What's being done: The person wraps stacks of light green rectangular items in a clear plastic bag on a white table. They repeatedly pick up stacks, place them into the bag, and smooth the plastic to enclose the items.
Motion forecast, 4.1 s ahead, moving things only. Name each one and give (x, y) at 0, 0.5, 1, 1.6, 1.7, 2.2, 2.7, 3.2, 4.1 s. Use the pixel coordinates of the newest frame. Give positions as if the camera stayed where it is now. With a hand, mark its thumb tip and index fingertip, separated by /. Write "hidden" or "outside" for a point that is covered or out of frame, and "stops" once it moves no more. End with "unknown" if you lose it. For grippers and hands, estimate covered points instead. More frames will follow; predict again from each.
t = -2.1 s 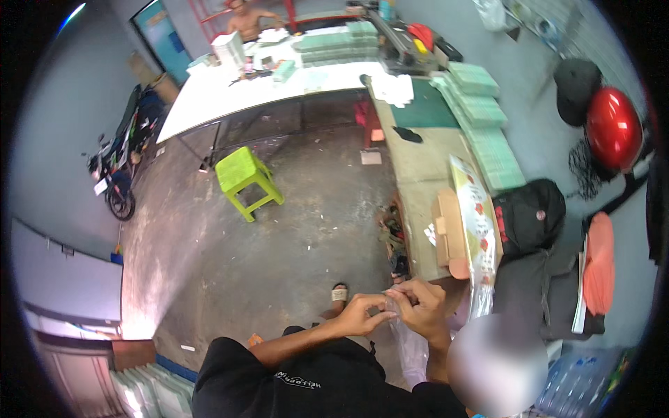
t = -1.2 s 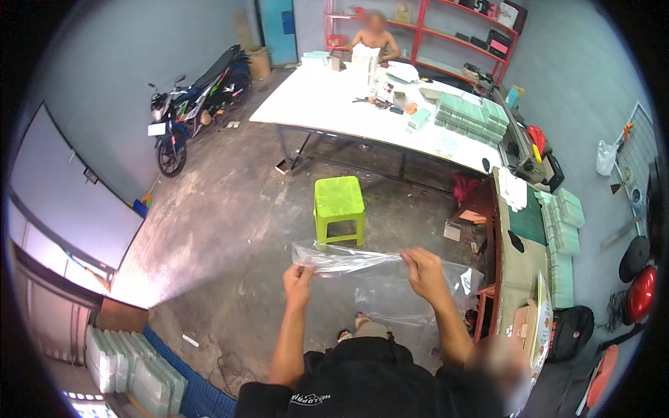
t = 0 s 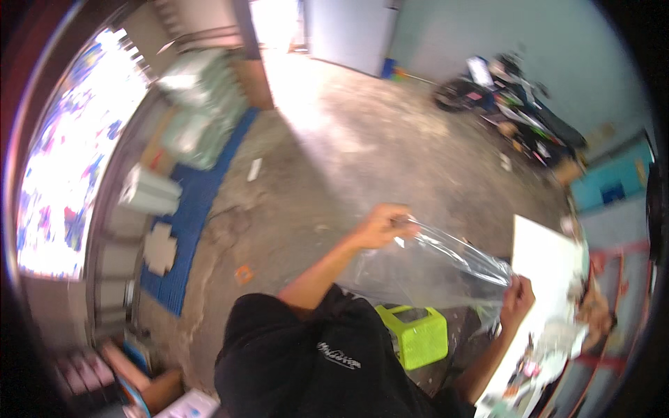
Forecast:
clear plastic bag: (439, 270) (470, 249) (492, 255) (529, 321) (534, 316) (469, 264) (478, 233) (454, 230) (481, 297)
left hand: (414, 233)/(422, 220) (459, 217)/(469, 206) (481, 223)/(484, 221) (487, 304)/(485, 300) (497, 297)/(493, 294) (471, 259)/(469, 245) (404, 207)/(407, 200) (451, 214)/(457, 211) (478, 295)/(476, 292)
right hand: (516, 279)/(512, 280) (507, 293)/(505, 285) (511, 295)/(510, 289) (582, 333)/(584, 330) (589, 318)/(599, 324) (509, 257)/(510, 255) (538, 233)/(537, 234) (447, 250)/(482, 227) (502, 307)/(498, 308)

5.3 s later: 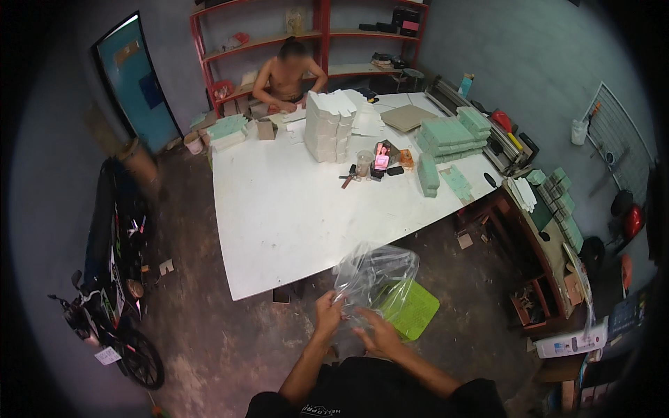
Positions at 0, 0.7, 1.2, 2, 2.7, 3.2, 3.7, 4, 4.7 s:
clear plastic bag: (374, 282) (351, 320) (347, 366) (371, 348) (364, 381) (359, 367) (341, 335) (345, 322) (355, 247)
left hand: (345, 295)/(344, 298) (362, 319)/(354, 317) (313, 356)/(315, 347) (275, 385)/(266, 377) (293, 388)/(301, 377) (296, 367)/(303, 358) (274, 329)/(269, 315) (289, 327)/(289, 315) (281, 271)/(277, 255)
right hand: (351, 332)/(361, 307) (373, 338)/(398, 317) (400, 369)/(403, 364) (463, 367)/(475, 360) (433, 381)/(422, 373) (411, 368)/(405, 358) (419, 326)/(423, 318) (405, 317)/(401, 309) (410, 246)/(410, 235)

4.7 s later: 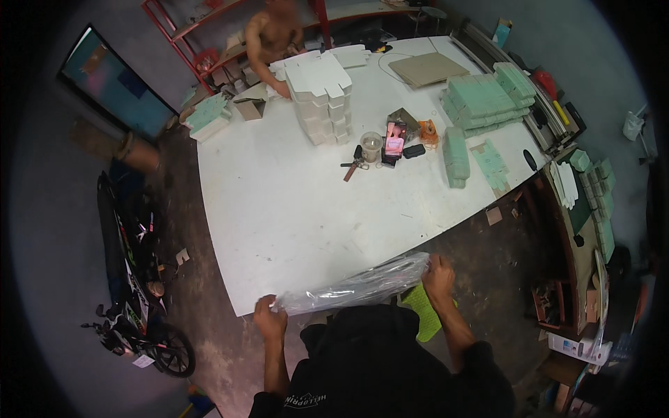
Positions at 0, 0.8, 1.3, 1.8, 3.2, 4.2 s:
clear plastic bag: (355, 287) (342, 256) (332, 280) (302, 243) (304, 233) (304, 233)
left hand: (276, 307)/(269, 292) (275, 278)/(264, 272) (234, 307)/(242, 295) (241, 296)/(228, 293) (392, 229)/(380, 220) (509, 85)/(502, 91)
right hand: (429, 271)/(430, 257) (412, 239)/(412, 227) (404, 270)/(389, 263) (363, 244)/(360, 226) (472, 154)/(486, 144) (518, 85)/(517, 89)

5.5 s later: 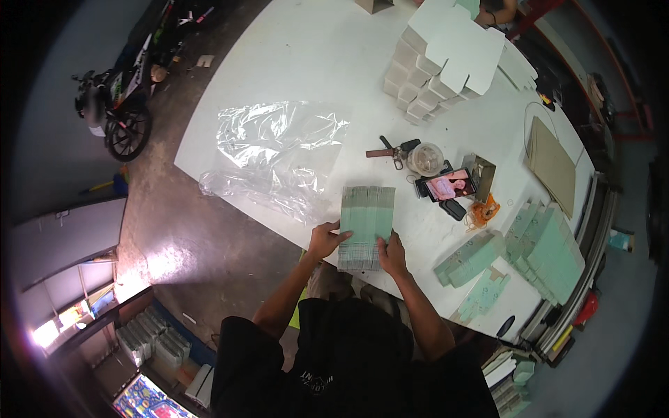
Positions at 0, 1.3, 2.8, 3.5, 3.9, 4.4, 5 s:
clear plastic bag: (277, 157) (277, 154) (202, 151) (262, 156) (255, 141) (245, 155) (251, 151)
stack of light green flat cartons: (366, 227) (365, 235) (227, 176) (282, 166) (284, 167) (268, 151) (284, 131)
left hand: (350, 235)/(344, 220) (230, 207)/(223, 197) (198, 234)/(212, 240) (206, 191)/(205, 173) (259, 182)/(250, 152) (274, 241)/(280, 232) (215, 221)/(220, 203)
right hand: (378, 240)/(387, 225) (356, 238)/(398, 229) (235, 192)/(247, 167) (266, 175)/(301, 159) (269, 184)/(295, 167) (251, 173)/(283, 144) (267, 153)/(300, 123)

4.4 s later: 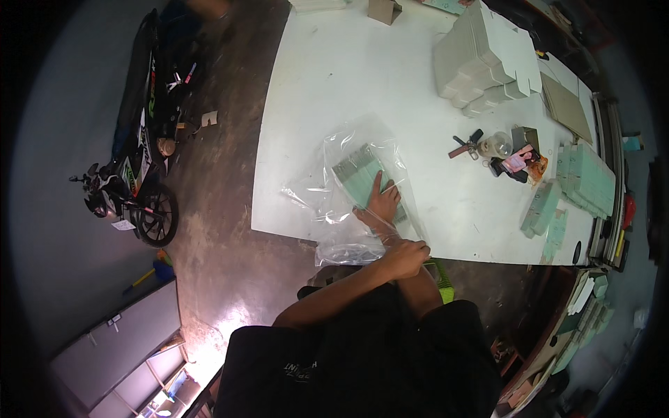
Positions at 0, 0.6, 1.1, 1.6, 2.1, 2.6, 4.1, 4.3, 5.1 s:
clear plastic bag: (353, 193) (348, 188) (369, 195) (389, 187) (389, 187) (389, 187) (362, 194) (365, 200) (352, 201)
stack of light green flat cartons: (368, 183) (376, 159) (388, 172) stops
stack of light green flat cartons: (578, 176) (578, 176) (578, 176) (578, 176) (583, 168) (579, 169) (399, 261) (382, 239) (319, 208)
left hand: (423, 261)/(423, 250) (337, 268)/(336, 249) (344, 260)/(339, 241) (368, 247)/(341, 217) (384, 279)/(349, 264) (422, 248)/(398, 226) (352, 259)/(343, 246) (363, 268)/(359, 253) (351, 274)/(340, 264)
right hand: (357, 209)/(383, 171) (365, 185)/(392, 147) (375, 231)/(391, 202) (567, 189)/(586, 198) (571, 174)/(590, 176) (571, 176)/(590, 169) (402, 267)/(392, 226) (379, 245)/(383, 201) (321, 231)/(338, 189)

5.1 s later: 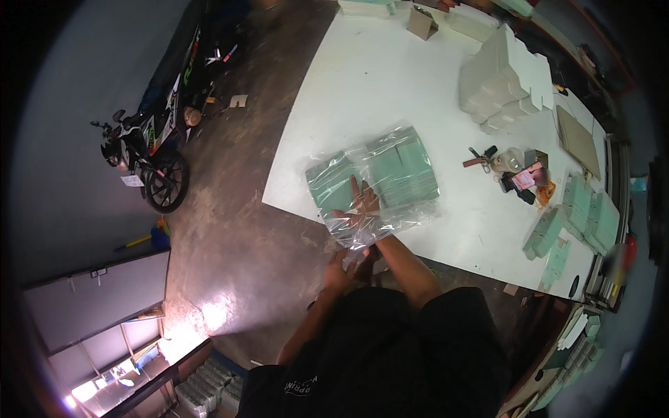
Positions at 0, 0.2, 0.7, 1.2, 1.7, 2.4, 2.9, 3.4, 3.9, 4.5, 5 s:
stack of light green flat cartons: (575, 204) (575, 204) (575, 204) (575, 204) (570, 224) (552, 261) (428, 253) (426, 234) (396, 232) (396, 223) (394, 223)
left hand: (356, 260)/(347, 249) (357, 257)/(348, 242) (341, 257)/(328, 244) (365, 276)/(345, 272) (392, 264)/(373, 255) (390, 247)/(373, 229) (383, 243)/(382, 233) (377, 203)/(377, 197) (375, 201)/(388, 189) (371, 204)/(392, 189) (381, 201)/(391, 188)
right hand: (336, 211)/(360, 174) (368, 225)/(379, 206) (532, 246)/(537, 248) (565, 211)/(574, 213) (554, 231)/(567, 238) (546, 273)/(550, 255) (427, 264)/(431, 236) (426, 243)/(441, 222) (394, 258)/(413, 240) (394, 243)/(413, 231) (390, 246)/(399, 241)

